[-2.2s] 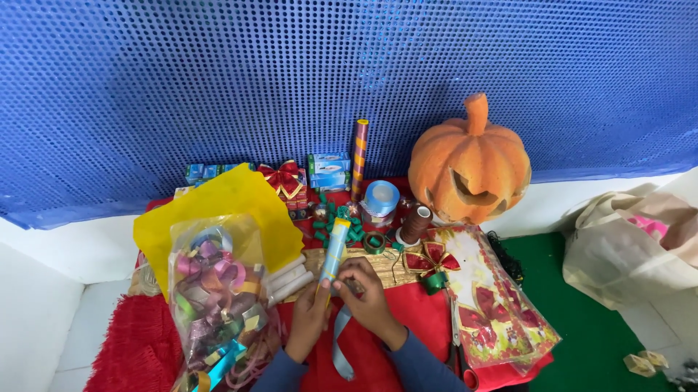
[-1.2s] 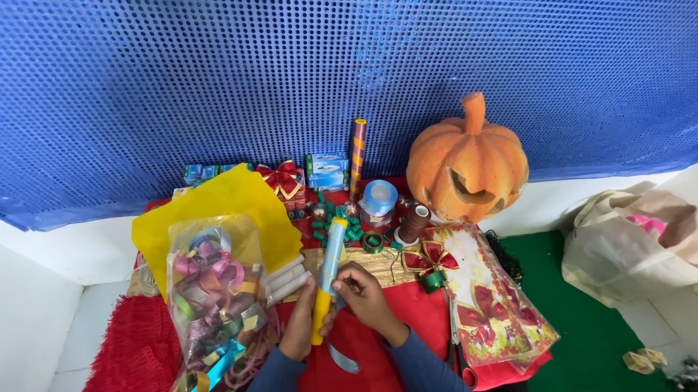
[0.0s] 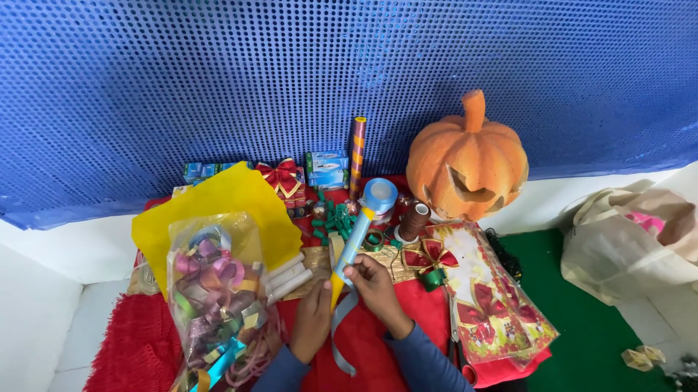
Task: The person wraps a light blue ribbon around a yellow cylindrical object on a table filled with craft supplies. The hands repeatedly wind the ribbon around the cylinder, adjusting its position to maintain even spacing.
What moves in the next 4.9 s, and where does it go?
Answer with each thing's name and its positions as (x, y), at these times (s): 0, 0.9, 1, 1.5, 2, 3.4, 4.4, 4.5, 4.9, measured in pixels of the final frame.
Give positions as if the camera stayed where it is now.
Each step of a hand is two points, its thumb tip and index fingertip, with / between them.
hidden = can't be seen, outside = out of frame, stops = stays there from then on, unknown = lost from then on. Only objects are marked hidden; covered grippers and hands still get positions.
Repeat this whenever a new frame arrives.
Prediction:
yellow cylinder: (346, 265) (338, 267) (338, 268) (340, 263) (338, 264) (343, 266) (336, 274) stops
light blue ribbon: (344, 271) (337, 273) (337, 273) (337, 269) (337, 270) (340, 274) (335, 280) stops
left hand: (326, 283)/(338, 293) (318, 276)/(340, 302) (319, 277)/(340, 302) (319, 273)/(340, 301) (319, 275)/(339, 301) (327, 286)/(336, 299) (321, 278)/(338, 294) (322, 278)/(337, 294) (321, 279)/(331, 313)
right hand: (346, 269)/(344, 269) (340, 279)/(344, 272) (340, 279)/(344, 273) (341, 275)/(343, 274) (339, 276)/(344, 273) (337, 282)/(338, 281) (334, 288)/(332, 284) stops

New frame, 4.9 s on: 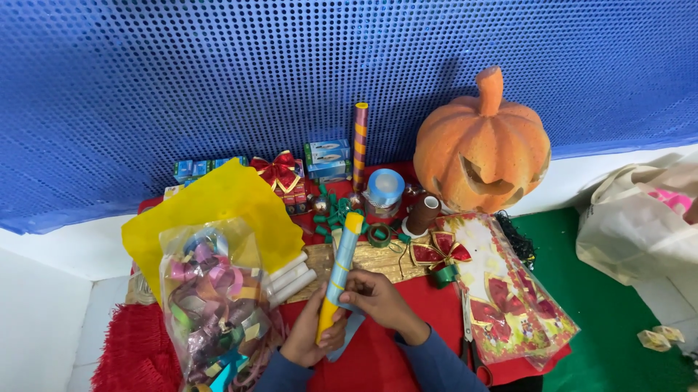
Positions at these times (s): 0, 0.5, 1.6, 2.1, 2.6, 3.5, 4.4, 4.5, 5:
yellow cylinder: (338, 278) (341, 275) (336, 271) (349, 270) (366, 283) stops
light blue ribbon: (337, 284) (340, 283) (334, 280) (344, 279) (364, 286) stops
left hand: (326, 282)/(338, 319) (322, 284)/(340, 322) (313, 281)/(339, 312) (333, 289)/(335, 321) (348, 297)/(348, 330) (354, 301)/(351, 318) (357, 306)/(348, 308) (358, 307)/(347, 309) (357, 305)/(348, 317)
right hand: (339, 294)/(339, 292) (341, 293)/(341, 287) (340, 291)/(343, 297) (373, 265)/(366, 245) (404, 252)/(392, 237) (407, 252)/(391, 237) (405, 251)/(396, 243) (405, 252)/(396, 243) (403, 249)/(392, 237)

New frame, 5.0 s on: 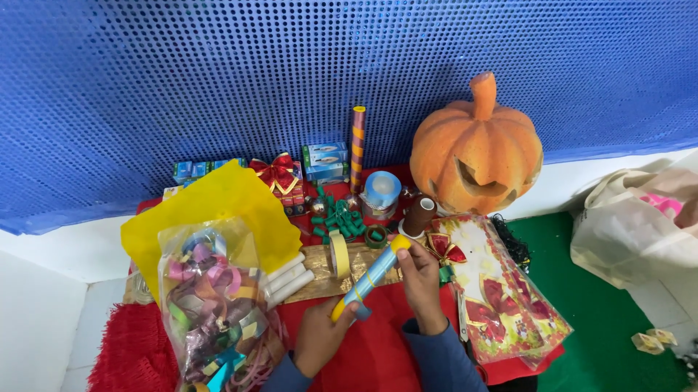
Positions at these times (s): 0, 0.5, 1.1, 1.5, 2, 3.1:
yellow cylinder: (369, 279) (368, 278) (372, 280) (364, 275) (341, 265) (347, 263)
light blue ribbon: (365, 283) (365, 283) (368, 284) (361, 281) (339, 273) (347, 263)
left hand: (356, 305)/(347, 317) (354, 303)/(349, 323) (360, 308)/(340, 313) (351, 301)/(349, 319) (327, 283)/(333, 315) (328, 283)/(340, 314)
right hand: (401, 249)/(391, 237) (403, 253)/(393, 238) (405, 253)/(394, 245) (406, 252)/(392, 234) (345, 294)/(352, 269) (340, 280)/(344, 278)

